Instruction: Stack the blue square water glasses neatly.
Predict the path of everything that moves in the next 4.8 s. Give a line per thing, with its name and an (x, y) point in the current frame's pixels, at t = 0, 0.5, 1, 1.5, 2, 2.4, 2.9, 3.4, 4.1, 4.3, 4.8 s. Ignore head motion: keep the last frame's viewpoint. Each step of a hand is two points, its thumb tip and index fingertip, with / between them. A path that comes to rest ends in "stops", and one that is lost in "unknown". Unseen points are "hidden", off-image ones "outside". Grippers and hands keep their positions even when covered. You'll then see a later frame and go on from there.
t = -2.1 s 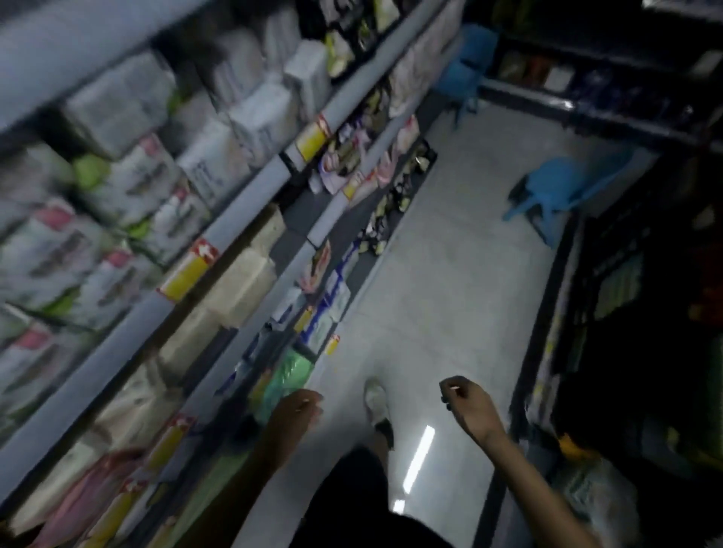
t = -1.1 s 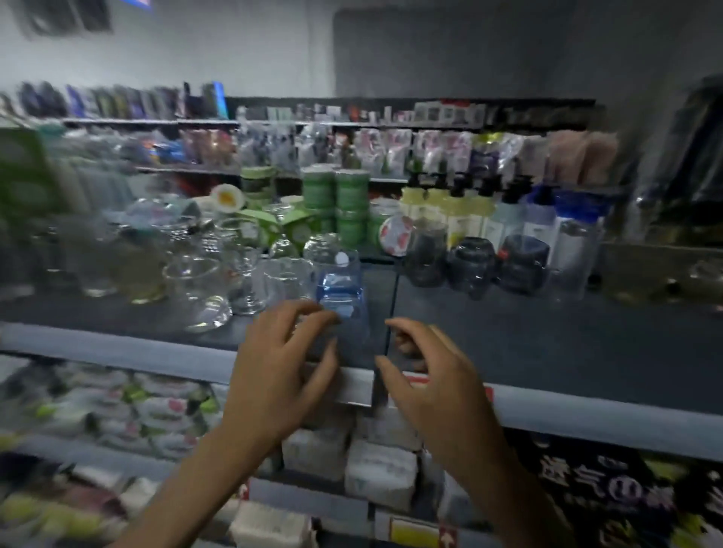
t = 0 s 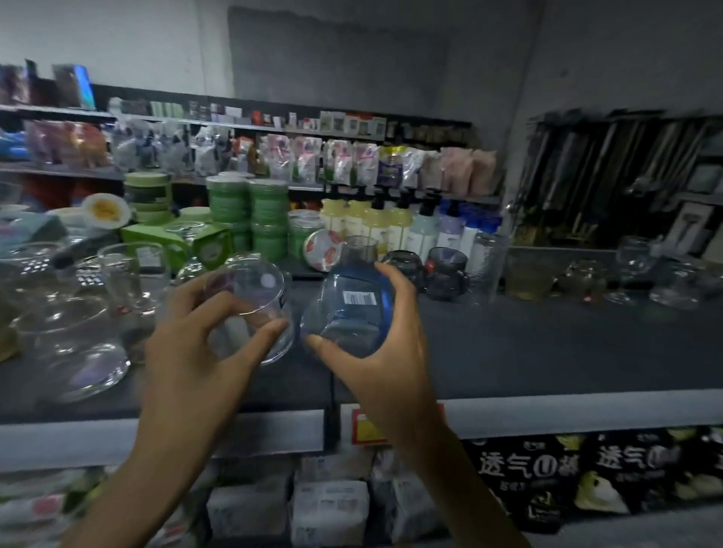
clear glass tumbler: (251, 314) (544, 324) outside outside (686, 308) outside outside stops
blue square glass: (350, 311) (671, 363) outside outside outside outside outside outside outside outside hidden
left hand: (281, 328)/(269, 326) (594, 348)/(548, 262) outside outside outside/(702, 279) outside outside outside outside outside outside
right hand: (308, 338)/(373, 261) (641, 381)/(712, 342) outside outside outside outside outside outside outside outside outside

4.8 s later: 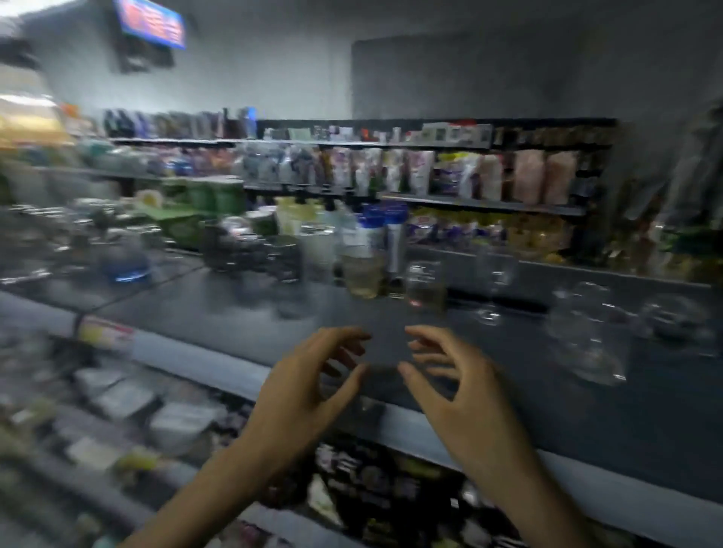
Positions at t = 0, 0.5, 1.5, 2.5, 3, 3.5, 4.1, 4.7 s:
clear glass tumbler: hidden outside outside outside outside (104, 417) (592, 397) (609, 384)
blue square glass: (127, 258) (127, 258) (124, 260) (115, 243) (151, 319) outside outside outside
left hand: (365, 364)/(369, 336) outside (9, 261)/outside outside/(8, 224) outside/(39, 271) (82, 441)/(161, 382) (638, 430)/(574, 348) (686, 412)/(588, 344)
right hand: (402, 361)/(405, 328) outside (80, 265)/(90, 254) (51, 242)/(95, 222) (29, 308)/(120, 287) outside/(255, 506) outside outside

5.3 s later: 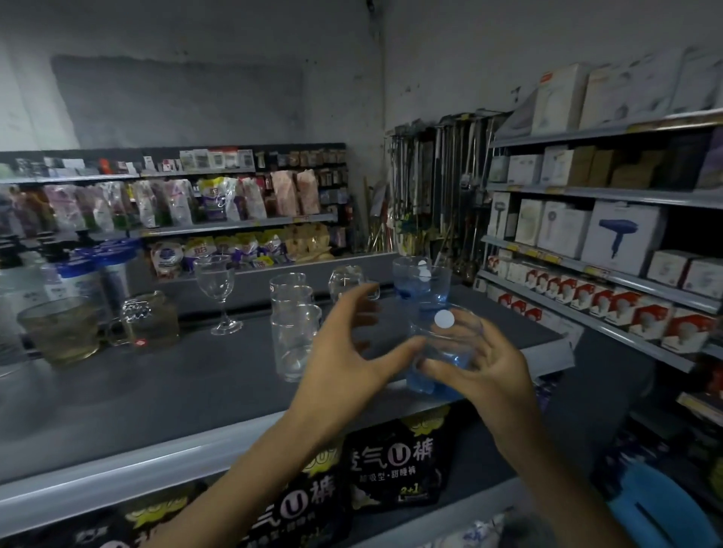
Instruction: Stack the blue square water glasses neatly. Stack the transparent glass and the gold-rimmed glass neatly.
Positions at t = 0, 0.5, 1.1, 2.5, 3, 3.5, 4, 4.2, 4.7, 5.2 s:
blue square glass: (442, 350) (467, 301) (460, 309) hidden hidden hidden hidden hidden hidden (424, 315)
stemmed glass: outside outside outside outside outside outside outside outside outside (130, 320)
gold-rimmed glass mug: outside outside outside outside outside outside outside outside outside (223, 392)
left hand: (423, 343)/(384, 285) (477, 310)/(447, 285) (477, 307)/(443, 301) outside outside outside outside outside outside (141, 316)/(134, 298)
right hand: (423, 372)/(444, 317) (460, 324)/(468, 278) (449, 327)/(463, 290) outside outside outside outside outside outside (198, 370)/(197, 355)

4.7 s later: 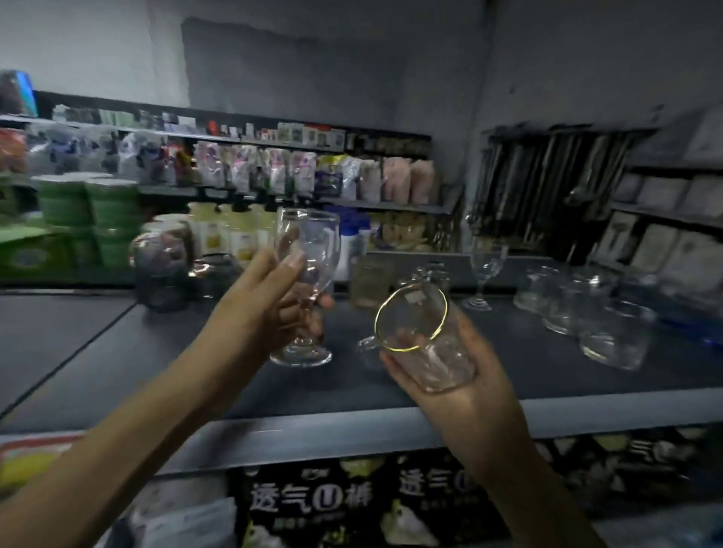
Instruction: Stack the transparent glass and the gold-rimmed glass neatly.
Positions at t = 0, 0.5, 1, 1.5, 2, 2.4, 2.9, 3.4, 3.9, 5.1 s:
stemmed glass: (305, 282) (538, 290) (530, 286) (514, 287) stops
gold-rimmed glass mug: (424, 337) (682, 361) (704, 375) outside outside outside outside (702, 308) (668, 307) hidden
left hand: (314, 254)/(316, 241) (563, 289)/(533, 272) (557, 287)/(516, 271) (541, 286)/(497, 276) (715, 311)/(667, 272) outside outside/(722, 282) outside/(652, 299) (692, 331)/(628, 302) (361, 351)/(344, 310)
right hand: (446, 321)/(417, 299) (683, 347)/(621, 332) (678, 358)/(650, 345) outside/(660, 345) outside/(705, 342) outside outside (649, 297)/(652, 275) (620, 307)/(621, 285) (377, 329)/(368, 301)

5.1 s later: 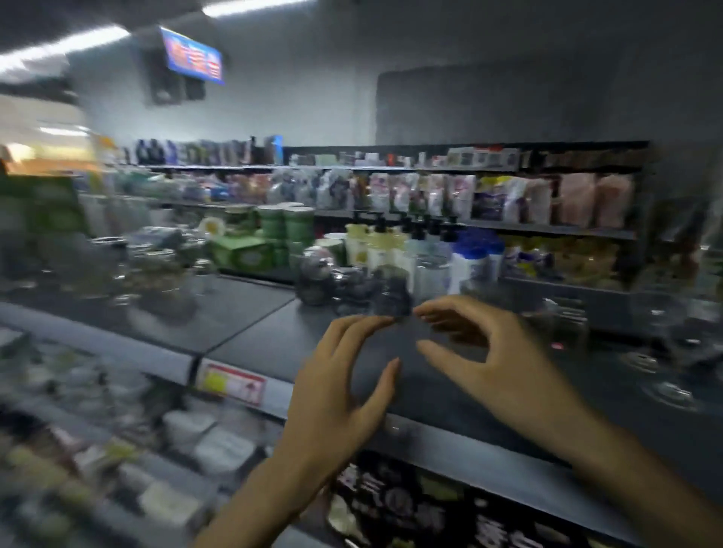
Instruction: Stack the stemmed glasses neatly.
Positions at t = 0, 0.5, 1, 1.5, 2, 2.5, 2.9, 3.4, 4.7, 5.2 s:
stemmed glass: hidden (81, 253) (106, 265) (110, 268) (194, 256) (507, 338) outside (716, 378) (712, 365) (712, 365)
stemmed glass: (203, 266) (203, 266) (201, 264) (201, 255) (295, 260) (650, 383) outside outside outside outside
left hand: (398, 358)/(393, 320) (142, 300)/(125, 275) (124, 279)/(110, 286) (119, 281)/(115, 288) (216, 287)/(215, 286) (515, 382)/(521, 377) (722, 418)/outside (719, 406)/(702, 411) outside outside
right hand: (417, 342)/(413, 315) (187, 299)/(198, 279) (173, 282)/(207, 266) (173, 274)/(200, 256) (249, 286)/(293, 254) (581, 428)/(630, 381) outside outside outside outside

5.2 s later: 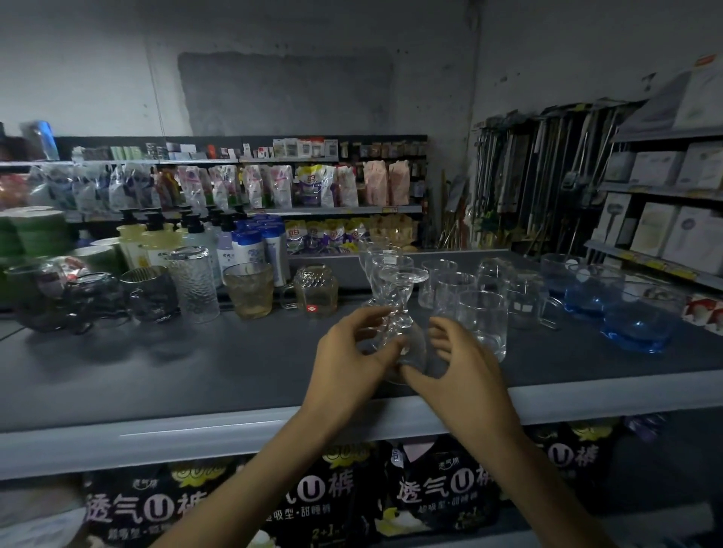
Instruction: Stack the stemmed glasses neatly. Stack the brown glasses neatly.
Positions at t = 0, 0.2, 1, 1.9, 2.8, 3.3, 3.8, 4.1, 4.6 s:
brown glass tumbler: outside outside outside outside outside (69, 339) (214, 305) (224, 303) (224, 301)
brown textured glass mug: outside outside outside outside outside (176, 383) (281, 363) stops
left hand: (403, 337)/(397, 307) (340, 347)/(339, 322) outside outside outside (100, 345)/(87, 270) (238, 307)/(205, 264) (242, 308)/(215, 268) (244, 308)/(213, 268)
right hand: (400, 370)/(426, 320) (377, 379)/(395, 327) outside outside outside (149, 401)/(197, 349) (253, 376)/(301, 333) stops

